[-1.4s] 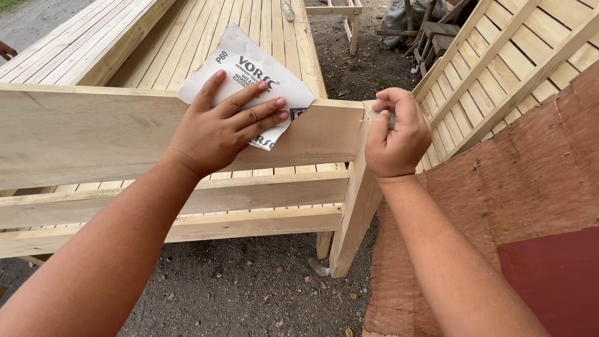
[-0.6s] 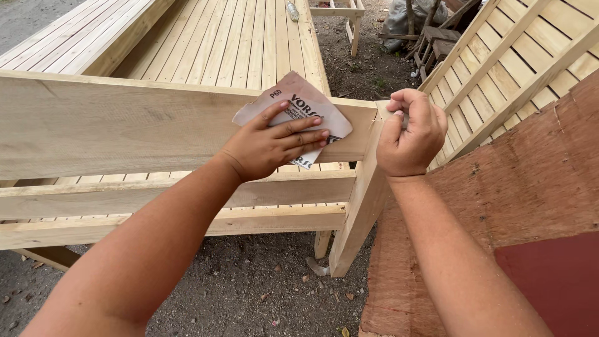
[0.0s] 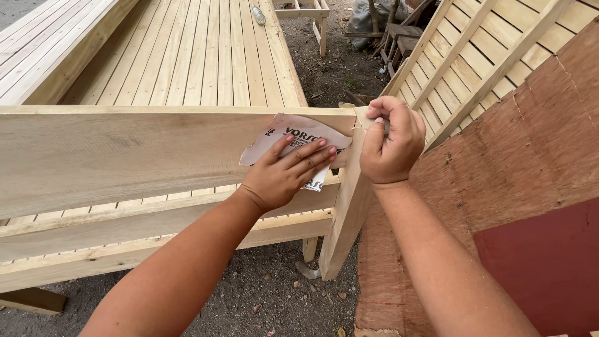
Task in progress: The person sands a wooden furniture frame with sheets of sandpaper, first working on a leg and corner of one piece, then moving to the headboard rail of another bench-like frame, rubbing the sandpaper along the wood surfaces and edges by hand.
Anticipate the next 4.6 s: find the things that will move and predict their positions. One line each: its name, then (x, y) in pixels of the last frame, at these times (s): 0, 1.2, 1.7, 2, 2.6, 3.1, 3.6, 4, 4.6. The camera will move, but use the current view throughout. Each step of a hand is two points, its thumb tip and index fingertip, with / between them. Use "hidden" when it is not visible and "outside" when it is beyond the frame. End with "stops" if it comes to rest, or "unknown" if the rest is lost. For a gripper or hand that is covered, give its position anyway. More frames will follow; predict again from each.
white-backed orange sandpaper sheet: (296, 148) (176, 176) (305, 162) (155, 183) (263, 161) (12, 157) outside outside outside
left hand: (309, 168)/(336, 150) (182, 203)/(218, 190) (304, 188)/(329, 169) (160, 206)/(197, 193) (264, 189)/(291, 172) (60, 173)/(72, 147) outside outside outside
right hand: (382, 120)/(374, 107) (363, 129)/(366, 120) (359, 130)/(366, 125) (362, 127)/(368, 123) (335, 133)/(353, 119) (208, 123)/(220, 101) (108, 118)/(123, 88) outside/(6, 105) outside

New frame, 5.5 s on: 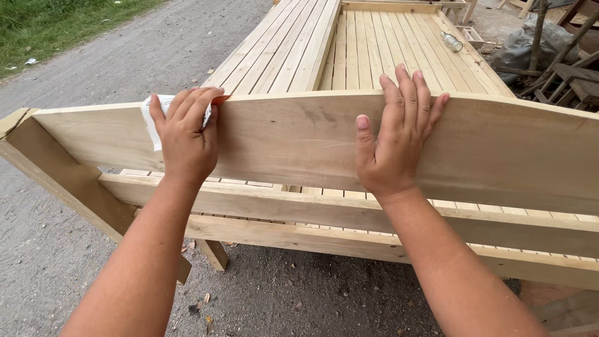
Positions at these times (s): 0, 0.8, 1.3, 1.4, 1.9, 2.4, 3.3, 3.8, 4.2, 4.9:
white-backed orange sandpaper sheet: (180, 113) (82, 120) (77, 114) (69, 114) (68, 115) (230, 113) (585, 131) (455, 112) (230, 115) (104, 113)
left hand: (213, 105)/(224, 92) (117, 105)/(129, 102) (102, 105)/(117, 103) (99, 104)/(113, 105) (88, 105)/(102, 104) (267, 113)/(274, 91) outside (480, 116)/(512, 93) (254, 112)/(265, 92) (140, 127)/(135, 99)
right hand: (358, 117)/(382, 77) (283, 107)/(300, 93) (282, 109)/(301, 92) (283, 108)/(302, 92) (282, 108)/(302, 92) (331, 134)/(357, 86) (588, 191)/outside (468, 171)/(538, 125) (319, 151)/(357, 103) (302, 142)/(333, 106)

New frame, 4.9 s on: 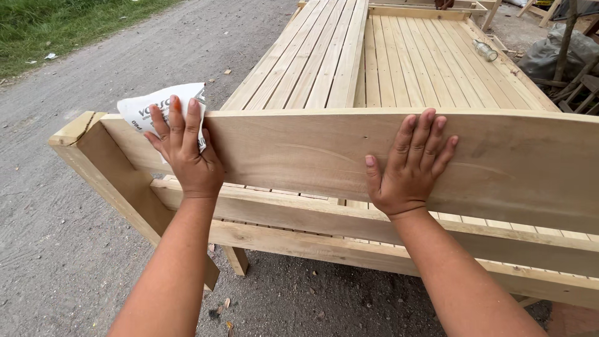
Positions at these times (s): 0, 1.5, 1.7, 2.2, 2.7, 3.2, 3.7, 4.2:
white-backed orange sandpaper sheet: (167, 116) (135, 126) (206, 159) (200, 165) (142, 138) (151, 145) (191, 169) (145, 142)
left hand: (199, 131)/(198, 102) (160, 128)/(135, 107) (226, 161)/(207, 144) (222, 161)/(200, 148) (175, 140)/(153, 125) (174, 149)/(155, 131) (205, 157)/(189, 137) (170, 142)/(145, 125)
right hand: (370, 154)/(413, 118) (370, 160)/(412, 124) (363, 159)/(408, 122) (301, 174)/(310, 128) (225, 161)/(213, 115) (210, 148)/(202, 110) stops

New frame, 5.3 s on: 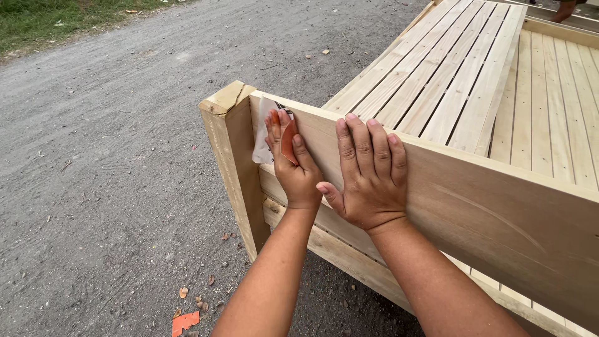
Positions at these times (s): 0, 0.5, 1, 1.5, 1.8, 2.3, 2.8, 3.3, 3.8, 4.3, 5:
white-backed orange sandpaper sheet: (274, 132) (268, 121) (272, 123) (388, 195) (567, 286) outside outside (482, 250) (388, 209) outside outside
left hand: (300, 138)/(290, 115) (296, 139)/(285, 114) (297, 132)/(284, 105) (426, 229)/(435, 193) (588, 326)/outside outside outside (448, 281)/(506, 287) (356, 244)/(400, 240) outside outside
right hand: (317, 179)/(347, 120) (306, 201)/(340, 125) (309, 207)/(349, 135) (495, 293)/(540, 224) outside outside outside (445, 255)/(533, 267) (347, 230)/(418, 222) (565, 328)/outside outside

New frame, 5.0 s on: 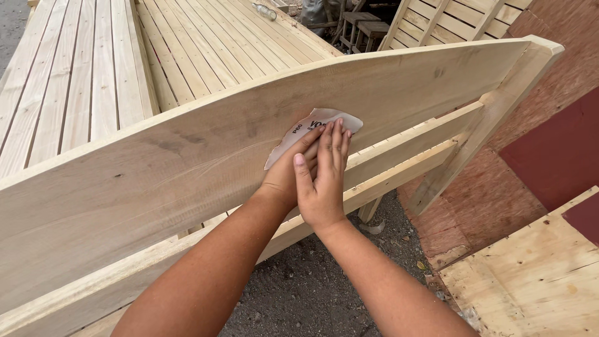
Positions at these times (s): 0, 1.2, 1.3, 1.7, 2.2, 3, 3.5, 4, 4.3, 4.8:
white-backed orange sandpaper sheet: (314, 136) (200, 182) (223, 175) (231, 185) (264, 140) (257, 128) (317, 99) (302, 110) (394, 78) (348, 126)
left hand: (310, 180)/(333, 148) (172, 176)/(160, 175) (200, 170)/(191, 172) (187, 126)/(160, 109) (169, 131)/(146, 154) (171, 132)/(146, 153) (165, 130)/(142, 160) (163, 134)/(140, 161) (198, 125)/(173, 148) (284, 102)/(267, 103)
right hand: (297, 157)/(331, 124) (145, 223)/(188, 171) (173, 209)/(212, 165) (185, 189)/(227, 144) (259, 108)/(301, 89) (229, 120)/(268, 87) (305, 84)/(336, 53) (285, 105)/(313, 74) (385, 66)/(408, 40) (325, 124)/(351, 102)

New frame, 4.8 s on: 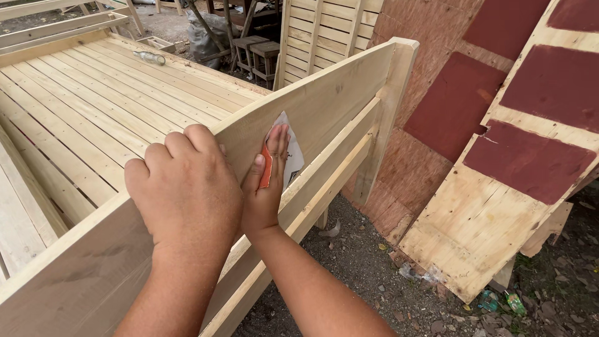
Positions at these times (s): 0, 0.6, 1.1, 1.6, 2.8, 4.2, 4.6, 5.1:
white-backed orange sandpaper sheet: (283, 153) (346, 96) (379, 76) (372, 89) (360, 116) (379, 104) (353, 130) (360, 123)
left hand: (214, 152)/(196, 159) (271, 121)/(263, 112) (345, 80)/(328, 81) (351, 70)/(333, 83) (352, 68)/(335, 80) stops
right hand: (260, 158)/(277, 129) (340, 92)/(349, 75) (376, 69)/(384, 58) (371, 82)/(377, 73) (356, 110)/(362, 100) (376, 90)/(361, 88) (353, 121)/(339, 117) (360, 113)/(361, 109)

